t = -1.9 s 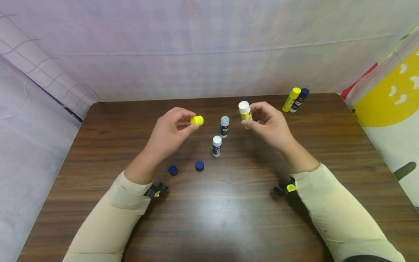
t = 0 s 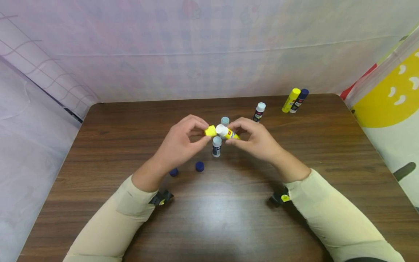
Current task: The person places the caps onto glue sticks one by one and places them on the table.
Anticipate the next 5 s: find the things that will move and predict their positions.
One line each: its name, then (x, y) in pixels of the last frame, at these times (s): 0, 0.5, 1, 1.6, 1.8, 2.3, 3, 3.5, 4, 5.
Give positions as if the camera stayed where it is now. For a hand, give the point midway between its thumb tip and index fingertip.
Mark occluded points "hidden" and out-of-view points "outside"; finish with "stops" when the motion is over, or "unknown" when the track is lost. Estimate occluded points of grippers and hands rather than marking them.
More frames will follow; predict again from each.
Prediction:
yellow glue stick cap: (210, 131) (211, 132) (212, 134) (213, 134) (214, 135) (215, 137) stops

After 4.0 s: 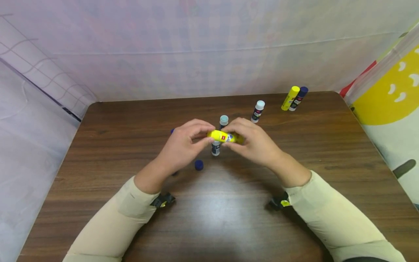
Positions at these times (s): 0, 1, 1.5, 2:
yellow glue stick cap: (215, 135) (216, 134) (223, 123) (238, 107)
yellow glue stick: (228, 138) (229, 138) (236, 129) (248, 116)
right hand: (228, 139) (228, 139) (236, 130) (249, 116)

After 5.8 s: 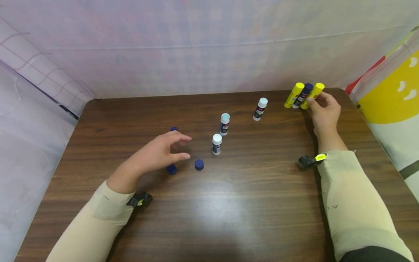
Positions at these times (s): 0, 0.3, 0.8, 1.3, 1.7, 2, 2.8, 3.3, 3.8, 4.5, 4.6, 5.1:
dark blue glue stick cap: (172, 170) (172, 170) (172, 170) (172, 170) (173, 169) (174, 169) (174, 168) (174, 167) (175, 166) (177, 161) (177, 160) (179, 157)
left hand: (197, 148) (196, 149) (193, 159) (189, 169) (185, 173) (184, 172) (184, 172) (185, 171) (185, 169) (188, 163) (188, 162) (189, 158)
right hand: (313, 96) (312, 95) (312, 96) (311, 96) (312, 96) (312, 96) (311, 96) (311, 96) (314, 96) (317, 96) (317, 96) (322, 94)

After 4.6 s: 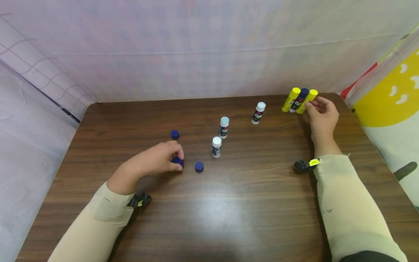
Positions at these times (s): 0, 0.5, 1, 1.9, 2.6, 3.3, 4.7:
dark blue glue stick cap: (178, 162) (180, 159) (181, 157) (183, 154) (184, 147) (184, 145) (186, 143)
left hand: (188, 164) (190, 160) (191, 158) (192, 155) (192, 150) (193, 147) (195, 145)
right hand: (313, 100) (318, 98) (314, 96) (293, 97) (276, 102) (263, 109) (261, 114)

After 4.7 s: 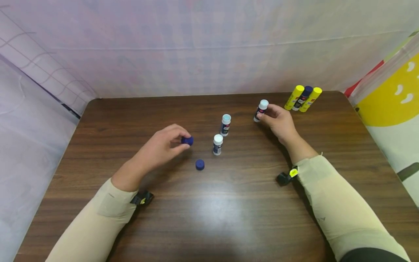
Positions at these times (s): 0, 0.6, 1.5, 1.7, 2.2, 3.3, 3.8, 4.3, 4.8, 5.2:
dark blue glue stick cap: (187, 140) (188, 139) (187, 136) (188, 135) (191, 126) (206, 109) (205, 111) (206, 112) (208, 113) (209, 114)
dark blue glue stick: (261, 111) (261, 111) (259, 109) (257, 108) (249, 105) (229, 114) (225, 116) stops
left hand: (196, 143) (196, 142) (196, 137) (196, 137) (200, 128) (213, 112) stops
right hand: (263, 112) (263, 112) (261, 110) (259, 110) (251, 105) (233, 115) (229, 119) stops

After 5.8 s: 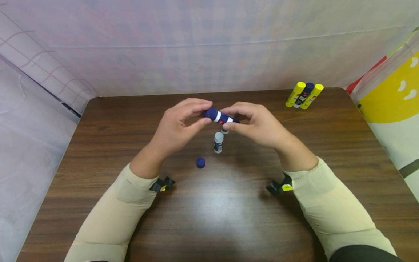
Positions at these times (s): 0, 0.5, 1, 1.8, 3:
dark blue glue stick cap: (210, 114) (213, 115) (213, 116) (215, 119) (228, 106)
dark blue glue stick: (225, 119) (224, 120) (224, 122) (224, 125) (236, 117)
right hand: (227, 121) (227, 122) (226, 124) (225, 128) (237, 118)

